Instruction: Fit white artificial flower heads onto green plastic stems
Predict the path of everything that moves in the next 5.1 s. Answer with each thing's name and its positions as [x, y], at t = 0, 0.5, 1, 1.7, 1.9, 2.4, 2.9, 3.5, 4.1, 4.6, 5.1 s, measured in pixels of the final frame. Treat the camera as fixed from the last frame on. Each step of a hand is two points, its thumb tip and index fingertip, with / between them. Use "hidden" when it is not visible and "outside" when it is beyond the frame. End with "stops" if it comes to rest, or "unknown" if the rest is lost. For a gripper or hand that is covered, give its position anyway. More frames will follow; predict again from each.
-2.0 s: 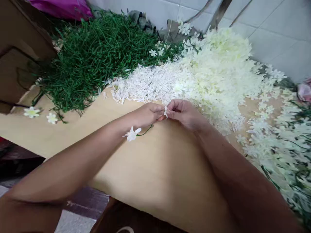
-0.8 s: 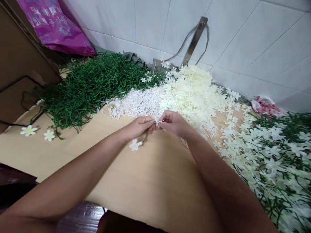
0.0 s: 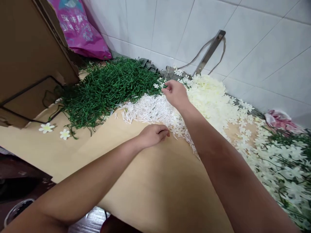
green forked plastic stem: hidden hidden [163, 146] [174, 141] [180, 144] [159, 152] [155, 149] [159, 149] [163, 143] [173, 152] [173, 149]
white flower sprig: hidden hidden hidden hidden [244, 157] outside hidden hidden hidden hidden hidden
white flower head: hidden hidden hidden hidden hidden hidden hidden hidden [184, 144] [184, 144] [184, 137]
left hand: [168, 132]/[168, 138] [167, 125]/[169, 129] [166, 120]/[167, 120] [169, 126]/[166, 126] [173, 132]/[168, 133] [174, 141]/[172, 139] [177, 144]/[169, 141] [175, 141]/[170, 138] [183, 134]/[178, 135] [181, 135]/[177, 137] [181, 137]/[180, 137]
right hand: [163, 91]/[163, 88] [168, 85]/[169, 86] [165, 139]/[164, 141] [195, 150]/[193, 144] [238, 159]/[236, 152] outside unknown

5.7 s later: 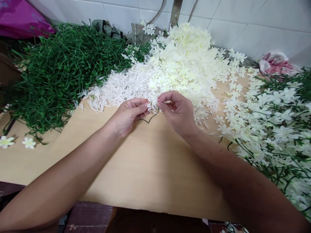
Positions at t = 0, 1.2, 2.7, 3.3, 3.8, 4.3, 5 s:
green forked plastic stem: [148, 122] [148, 122] [130, 127] [140, 137] [139, 136] [134, 137] [130, 138]
white flower head: [153, 104] [151, 110] [157, 106] [156, 104] [155, 107] [155, 111] [156, 116]
left hand: [154, 104]/[149, 106] [157, 109]/[153, 103] [141, 89]/[140, 100] [155, 104]/[147, 118] [157, 107]/[145, 118] [160, 111]/[147, 119] [164, 116]/[152, 122]
right hand: [156, 103]/[160, 103] [155, 110]/[156, 114] [156, 108]/[159, 106] [158, 105]/[162, 106] [153, 110]/[160, 108] [151, 116]/[160, 114] [152, 122]/[161, 116]

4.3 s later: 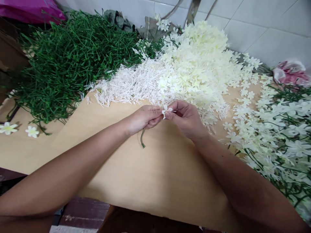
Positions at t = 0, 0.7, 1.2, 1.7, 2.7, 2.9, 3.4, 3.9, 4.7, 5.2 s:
green forked plastic stem: [142, 137] [137, 137] [138, 135] [139, 136] [138, 136] [139, 135] [139, 137] [147, 137] [132, 139] [136, 141]
white flower head: [165, 111] [165, 116] [166, 113] [166, 114] [165, 116] [166, 115] [165, 115] [166, 108] [137, 160] [137, 157]
left hand: [171, 112]/[156, 119] [175, 117]/[161, 122] [168, 112]/[156, 118] [167, 112]/[156, 119] [173, 116]/[157, 123] [173, 114]/[155, 122] [173, 112]/[157, 120] [170, 100]/[159, 116] [151, 123]/[155, 123] [160, 117]/[158, 120]
right hand: [161, 116]/[169, 115] [161, 122]/[170, 117] [165, 117]/[167, 113] [165, 116]/[171, 116] [162, 122]/[169, 117] [163, 119]/[168, 116] [162, 118]/[169, 116] [167, 108]/[173, 107] [163, 112]/[155, 113] [176, 97]/[170, 95]

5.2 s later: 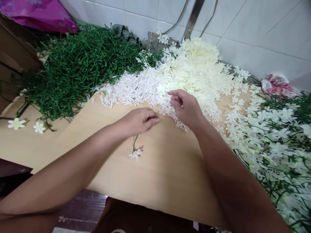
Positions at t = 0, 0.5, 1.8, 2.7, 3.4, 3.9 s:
green forked plastic stem: [135, 139] [145, 122] [145, 122] [145, 122] [145, 122] [135, 129]
white flower head: [136, 154] [154, 141] [154, 141] [154, 141] [154, 141] [134, 137]
white flower head: hidden hidden [165, 97] [168, 99] [165, 102] [164, 107]
left hand: [158, 119]/[156, 121] [161, 100]/[160, 99] [162, 99]/[161, 98] [167, 98]/[165, 96] [163, 105]/[161, 107] [156, 109]/[156, 109]
right hand: [173, 102]/[167, 99] [172, 98]/[176, 98] [170, 100]/[170, 102] [170, 98]/[174, 98] [164, 102]/[170, 100] [166, 106]/[166, 105]

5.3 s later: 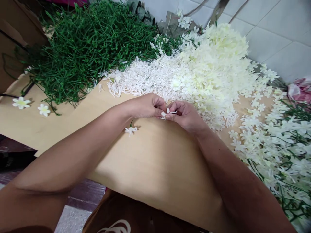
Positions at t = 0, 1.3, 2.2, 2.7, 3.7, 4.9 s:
green forked plastic stem: [132, 122] [137, 123] [143, 123] hidden hidden hidden
white flower head: [131, 130] [134, 129] [141, 131] hidden hidden hidden
white flower head: [167, 114] [172, 111] [179, 107] hidden hidden hidden
left hand: [167, 119]/[165, 117] [175, 112]/[164, 116] [179, 99]/[170, 110] [172, 96]/[172, 104] [169, 93]/[173, 95] [164, 81]/[164, 84]
right hand: [163, 117]/[171, 115] [168, 115]/[174, 112] [180, 110]/[186, 108] unknown

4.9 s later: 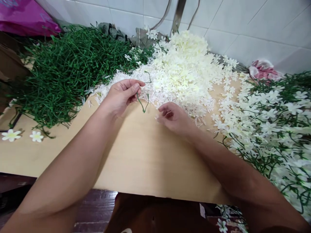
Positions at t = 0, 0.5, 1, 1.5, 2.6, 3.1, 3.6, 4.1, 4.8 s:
green forked plastic stem: [144, 109] [140, 135] [139, 138] [139, 138] [139, 138] [139, 138] [139, 138] [144, 126] [149, 120]
left hand: [144, 85]/[145, 88] [151, 116]/[152, 117] [154, 104]/[156, 104] [160, 104]/[159, 102] [164, 106]/[159, 110] [167, 105]/[160, 102] [160, 107]/[155, 107] [149, 119]/[149, 119] [160, 112]/[159, 111]
right hand: [158, 117]/[161, 113] [170, 108]/[169, 107] [166, 106]/[166, 107] [164, 104]/[166, 107] [165, 106]/[166, 111] [163, 106]/[165, 104] [163, 104]/[168, 105] [163, 110]/[165, 109] [163, 110]/[168, 110]

